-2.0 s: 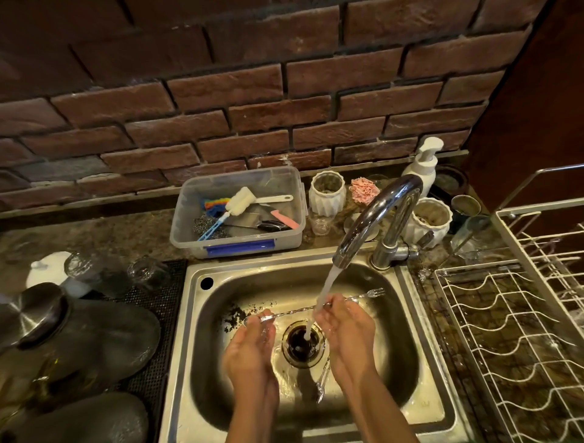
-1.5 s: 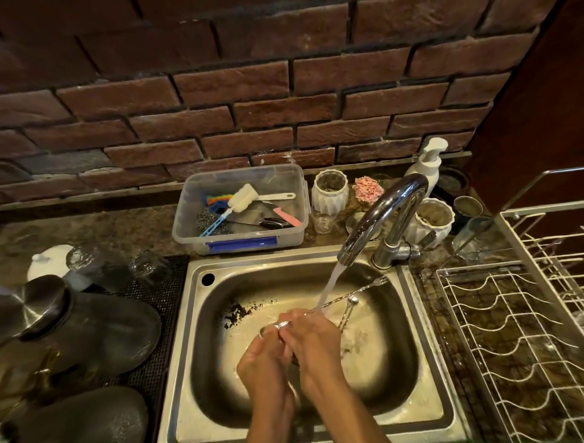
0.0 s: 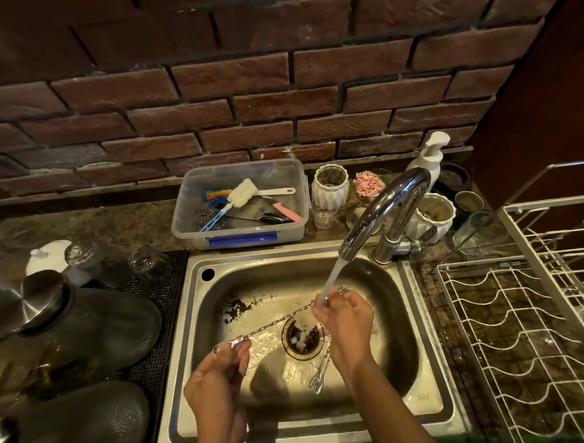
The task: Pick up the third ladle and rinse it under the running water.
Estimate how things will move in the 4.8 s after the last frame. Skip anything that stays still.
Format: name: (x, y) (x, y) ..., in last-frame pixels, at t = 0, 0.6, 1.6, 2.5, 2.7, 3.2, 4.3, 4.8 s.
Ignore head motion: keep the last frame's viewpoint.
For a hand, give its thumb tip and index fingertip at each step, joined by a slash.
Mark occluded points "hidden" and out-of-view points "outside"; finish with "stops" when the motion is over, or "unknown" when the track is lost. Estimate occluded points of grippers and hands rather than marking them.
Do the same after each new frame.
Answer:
twisted metal bar spoon with fork end: (278, 321) (268, 325) (268, 321) (340, 308) (371, 306) (335, 320) (340, 341) (338, 343)
left hand: (228, 346)/(236, 344) (211, 350)/(221, 345) (224, 339)/(231, 333) (334, 304)/(339, 301) (329, 302)/(335, 299) (319, 298)/(328, 304) (300, 347)/(306, 346) (278, 365)/(284, 362)
right hand: (329, 292)/(324, 301) (325, 292)/(312, 296) (308, 298)/(308, 300) (384, 298)/(374, 301) (422, 302)/(411, 306) (354, 332)/(355, 338) (339, 345)/(341, 349) (359, 346)/(354, 350)

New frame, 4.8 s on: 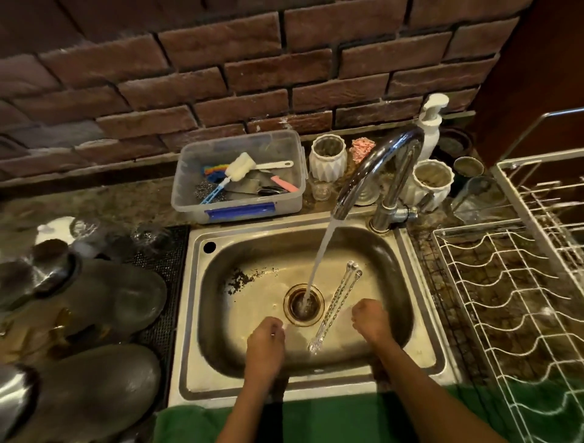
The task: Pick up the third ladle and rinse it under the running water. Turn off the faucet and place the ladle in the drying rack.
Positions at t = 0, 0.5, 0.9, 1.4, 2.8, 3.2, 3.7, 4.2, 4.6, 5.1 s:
twisted metal bar spoon with fork end: (338, 309) (338, 309) (338, 309) (338, 309) (338, 309) (338, 309) (337, 307) (368, 319) outside outside
left hand: (279, 328)/(285, 326) (299, 390)/(283, 364) (301, 391)/(287, 366) (302, 392)/(288, 370) (302, 397)/(290, 374) (301, 397)/(289, 374) (303, 397)/(288, 373) (300, 396)/(287, 376) (404, 399)/(389, 357) (434, 393)/(401, 350)
right hand: (357, 311)/(352, 315) (351, 328)/(348, 315) (377, 287)/(380, 274) (427, 197)/(409, 206) (372, 276)/(367, 274) (343, 303)/(342, 304) (343, 302)/(345, 302) (377, 302)/(371, 309) outside outside

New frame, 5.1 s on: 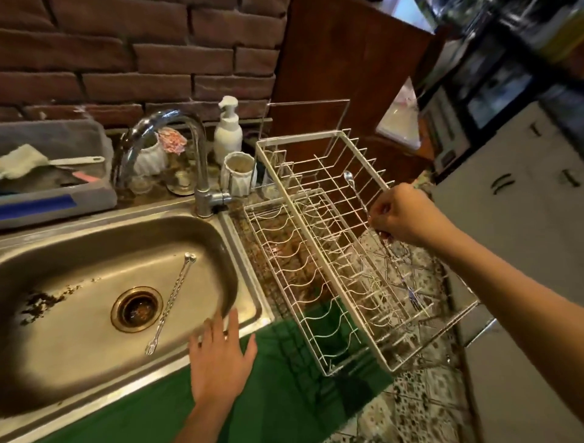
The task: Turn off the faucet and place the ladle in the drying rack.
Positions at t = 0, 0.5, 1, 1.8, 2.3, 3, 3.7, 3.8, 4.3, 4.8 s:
twisted metal bar spoon with fork end: (381, 237) (373, 237) (374, 242) hidden hidden hidden (365, 235) stops
twisted metal bar spoon with fork end: (172, 303) (172, 303) (172, 303) (172, 303) (172, 303) (174, 294) (174, 291) (191, 275) (370, 203) (358, 245)
left hand: (254, 335)/(230, 314) (251, 335)/(229, 314) (250, 336)/(228, 314) (251, 337)/(230, 335) (251, 336)/(233, 320) (252, 339)/(235, 322) (248, 334)/(230, 307) (250, 339)/(231, 311) stops
right hand: (374, 216)/(373, 222) (363, 219)/(364, 224) (365, 223)/(366, 226) (192, 201)/(196, 205) (186, 285)/(181, 278) (176, 287)/(180, 281) (178, 259)/(187, 246) (192, 245)/(196, 237) (358, 182)/(361, 183) (343, 228)/(347, 230)

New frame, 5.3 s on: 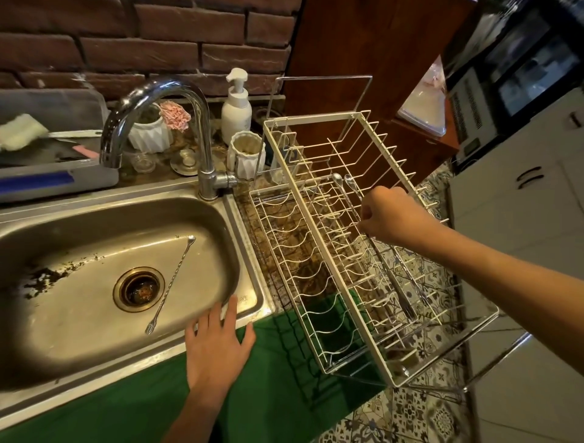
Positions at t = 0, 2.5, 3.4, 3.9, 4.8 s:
twisted metal bar spoon with fork end: (171, 284) (176, 282) (240, 255) (379, 231) (365, 248)
right hand: (360, 223)/(365, 221) (171, 275)/(175, 270) (219, 224)/(219, 219) (372, 217)/(374, 219) (362, 238)/(364, 241)

